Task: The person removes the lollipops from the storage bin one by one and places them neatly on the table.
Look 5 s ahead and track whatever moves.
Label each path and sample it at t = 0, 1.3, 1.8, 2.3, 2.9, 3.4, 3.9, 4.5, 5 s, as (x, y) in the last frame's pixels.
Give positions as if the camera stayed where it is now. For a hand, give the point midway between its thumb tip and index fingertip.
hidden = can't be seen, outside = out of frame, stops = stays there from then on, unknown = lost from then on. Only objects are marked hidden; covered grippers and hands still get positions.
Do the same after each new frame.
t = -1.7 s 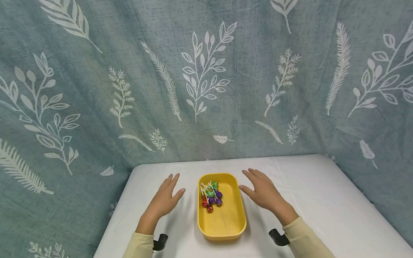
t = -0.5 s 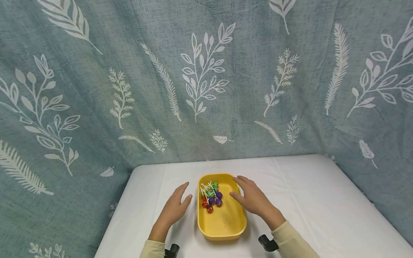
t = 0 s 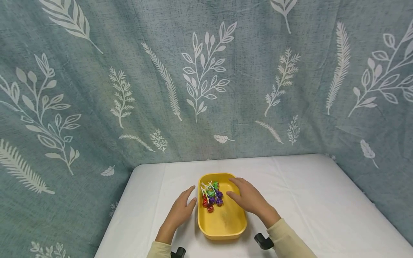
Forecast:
purple lollipop: (219, 202) (219, 202) (219, 202) (219, 203) hidden hidden (219, 194) (225, 190) (230, 189)
right hand: (232, 184) (224, 190) (223, 194) (223, 199) (222, 200) (225, 199) (225, 194) (229, 189) (235, 187)

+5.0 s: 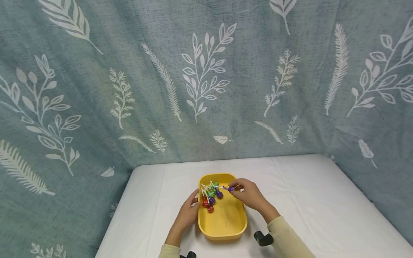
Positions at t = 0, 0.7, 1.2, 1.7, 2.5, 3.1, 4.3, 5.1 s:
purple lollipop: (230, 189) (246, 190) (256, 191) (263, 195) (263, 198) stops
right hand: (234, 188) (249, 188) (258, 188) (266, 193) (267, 196) (267, 194) (251, 181) (231, 180)

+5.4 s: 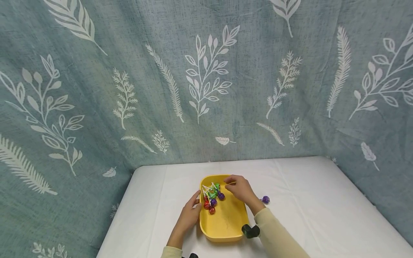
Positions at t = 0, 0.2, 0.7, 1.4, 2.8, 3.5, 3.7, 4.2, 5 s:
purple lollipop: (221, 196) (221, 196) (221, 196) (219, 195) (224, 188) (237, 189) (239, 190) (247, 191) (264, 196)
right hand: (229, 182) (228, 183) (224, 189) (223, 194) (226, 187) (239, 187) (241, 188) (249, 189) (265, 193)

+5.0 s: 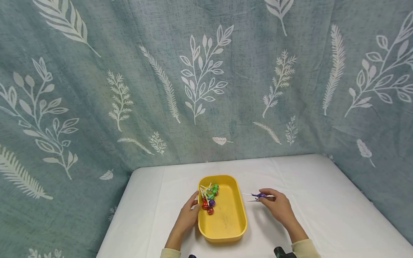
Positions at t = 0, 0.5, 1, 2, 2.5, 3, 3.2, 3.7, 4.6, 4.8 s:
purple lollipop: (261, 196) (267, 199) (266, 203) stops
right hand: (262, 192) (268, 197) (269, 200) (269, 201) (269, 196) (255, 189) (248, 187) (233, 186) (220, 188) (220, 186)

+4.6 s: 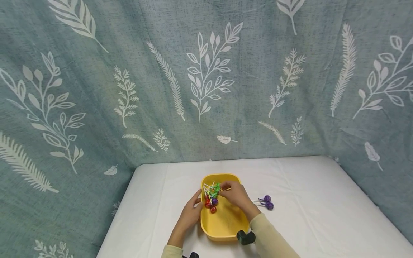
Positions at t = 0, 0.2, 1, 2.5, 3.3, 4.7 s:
green lollipop: (217, 191) (217, 191) (217, 191) (222, 184) (235, 183) (265, 196)
right hand: (224, 187) (223, 185) (223, 188) (227, 182) (238, 180) (268, 193)

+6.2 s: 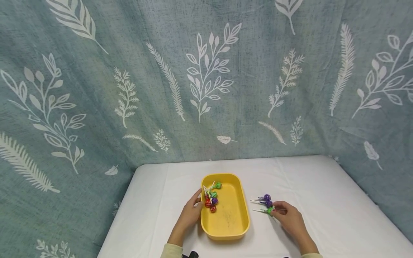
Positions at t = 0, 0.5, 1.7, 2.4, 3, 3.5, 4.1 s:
right hand: (275, 205) (270, 192) (237, 176) (226, 177) (224, 181) (223, 183) (224, 184)

